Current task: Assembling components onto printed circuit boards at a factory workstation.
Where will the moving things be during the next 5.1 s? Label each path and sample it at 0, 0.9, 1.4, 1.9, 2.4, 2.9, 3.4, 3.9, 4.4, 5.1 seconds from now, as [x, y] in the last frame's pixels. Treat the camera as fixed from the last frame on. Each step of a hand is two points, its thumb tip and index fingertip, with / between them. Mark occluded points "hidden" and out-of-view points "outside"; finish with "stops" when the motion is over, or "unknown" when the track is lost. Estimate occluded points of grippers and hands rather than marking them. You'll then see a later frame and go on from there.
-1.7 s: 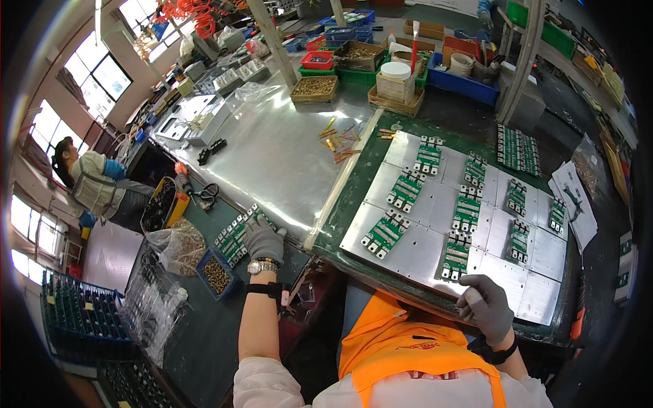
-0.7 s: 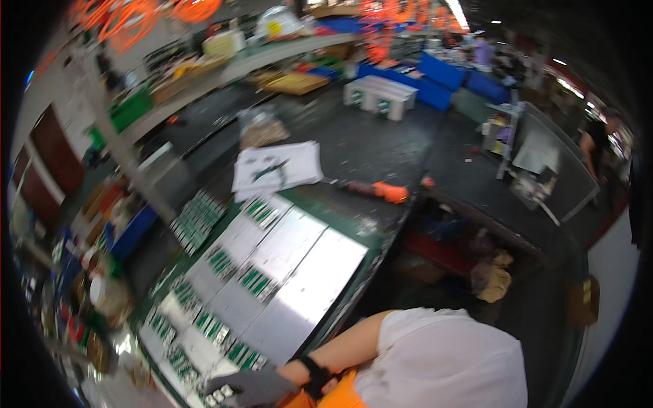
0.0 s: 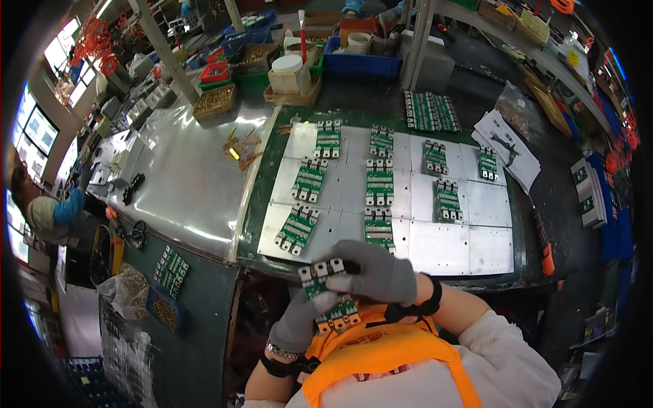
green circuit board with metal terminals: [330, 296] [284, 280] [273, 286] [254, 284] [208, 299] [194, 325] [201, 322] [205, 322] [212, 320] [215, 318]
thin copper strip: hidden hidden hidden hidden [202, 214] [227, 315] [235, 313] [240, 313] hidden hidden
left hand: [329, 296]/[342, 279] [265, 274]/[298, 259] [275, 286]/[275, 271] [240, 283]/[252, 265] [219, 304]/[205, 292] [187, 328]/[182, 303] [196, 323]/[190, 298] [200, 323]/[192, 299] [206, 324]/[202, 297] [210, 320]/[206, 293]
right hand: [334, 282]/[317, 259] [324, 309]/[310, 295] [290, 156]/[291, 150] [284, 138]/[280, 130] [207, 217]/[211, 218] [225, 309]/[225, 306] [233, 308]/[234, 305] [239, 308]/[240, 304] [241, 312]/[239, 308] [246, 312]/[244, 310]

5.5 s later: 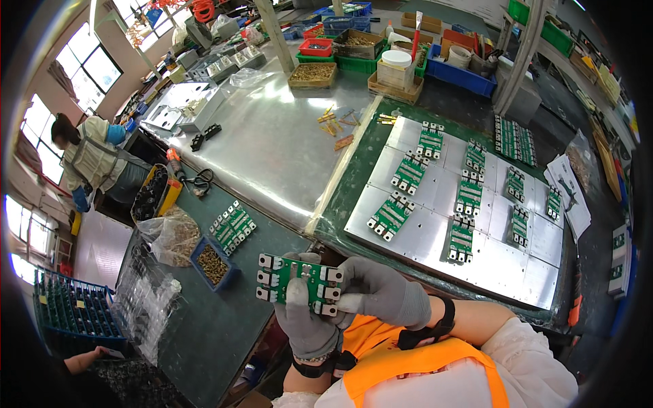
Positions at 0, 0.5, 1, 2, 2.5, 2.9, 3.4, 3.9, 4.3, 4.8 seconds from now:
green circuit board with metal terminals: [298, 284] [303, 288] [320, 277] [332, 264] [317, 274] [323, 278] [361, 309] [382, 320] [386, 322] [391, 324]
thin copper strip: hidden hidden hidden hidden hidden [364, 120] [357, 271] [385, 288] [392, 291] [404, 295]
left hand: [293, 282]/[292, 255] [317, 288]/[305, 265] [306, 279]/[318, 253] [329, 273]/[336, 246] [310, 284]/[318, 258] [315, 279]/[327, 261] [360, 301]/[376, 292] [383, 315]/[397, 306] [390, 314]/[400, 309] [400, 319]/[405, 308]
right hand: [341, 301]/[333, 288] [356, 290]/[342, 275] [406, 195]/[393, 192] [383, 124]/[380, 115] [395, 133]/[391, 125] [370, 127]/[367, 122] [368, 267]/[365, 268] [398, 288]/[391, 283] [403, 292]/[397, 284] [412, 297]/[402, 296]

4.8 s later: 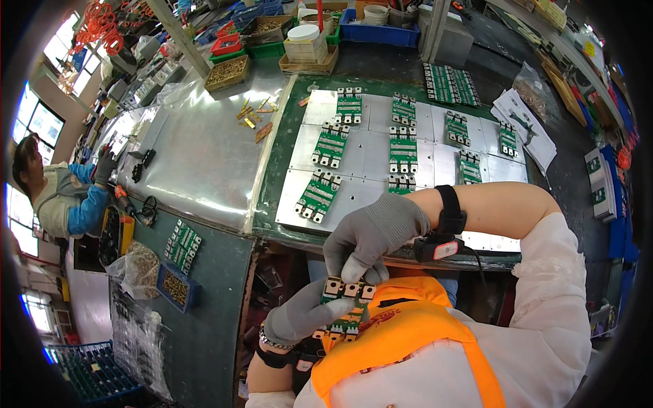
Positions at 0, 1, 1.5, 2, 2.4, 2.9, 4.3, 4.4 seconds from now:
green circuit board with metal terminals: [343, 309] [349, 306] [350, 307] [355, 306] [349, 301] [375, 266] [511, 185] [511, 185]
left hand: [348, 303]/[356, 289] [357, 298]/[361, 282] [357, 300]/[363, 281] [364, 298]/[364, 280] [359, 290]/[360, 277] [386, 260]/[389, 245] unknown
right hand: [347, 282]/[342, 280] [368, 281]/[354, 280] [377, 285]/[358, 281] [381, 284]/[359, 279] [378, 277]/[339, 269] [402, 262]/[388, 244] [512, 172]/[505, 166] [511, 178]/[502, 175]

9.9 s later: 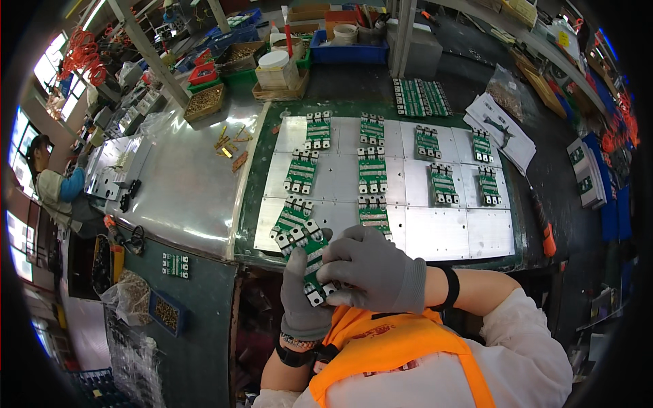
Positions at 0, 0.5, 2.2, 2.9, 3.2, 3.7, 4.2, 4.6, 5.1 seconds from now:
green circuit board with metal terminals: [309, 261] [265, 284] [283, 318] [291, 316] [294, 316] [295, 316] [296, 319] [304, 322] [309, 322]
thin copper strip: hidden hidden [279, 288] [290, 288] [291, 288] [290, 288] [294, 291] hidden hidden
left hand: [289, 254]/[323, 236] [245, 280]/[267, 264] [252, 313]/[305, 303] [262, 313]/[312, 302] [261, 312]/[317, 304] [264, 311]/[311, 301] [267, 313]/[314, 302] [277, 312]/[327, 312] [281, 314]/[330, 309]
right hand: [332, 299]/[325, 278] [287, 153]/[291, 148] [285, 287]/[283, 278] [294, 291]/[297, 283] [295, 291]/[297, 285] [295, 290]/[296, 285] [300, 293]/[300, 288] [301, 293]/[300, 293] [309, 293]/[307, 295]

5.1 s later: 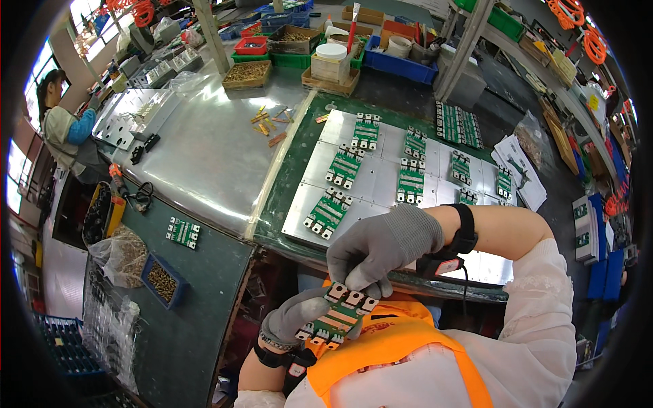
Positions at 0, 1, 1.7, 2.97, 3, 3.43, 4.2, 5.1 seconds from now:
green circuit board with metal terminals: [337, 316] [332, 318] [329, 309] [215, 281] [216, 284] [242, 294] [258, 291] [274, 289]
thin copper strip: [276, 139] [276, 139] [276, 139] [270, 269] [272, 274] [290, 286] [303, 285] hidden
left hand: [316, 304]/[355, 306] [308, 300]/[354, 314] [310, 299]/[353, 300] [209, 294]/[202, 251] [214, 297]/[199, 255] [249, 308]/[214, 259] [265, 297]/[252, 255] [280, 288]/[287, 263]
right hand: [353, 286]/[347, 288] [363, 296]/[344, 291] [355, 277]/[339, 274] [271, 268]/[270, 270] [273, 269]/[270, 270] [292, 283]/[289, 281] [308, 289]/[305, 285] [324, 287]/[310, 282]

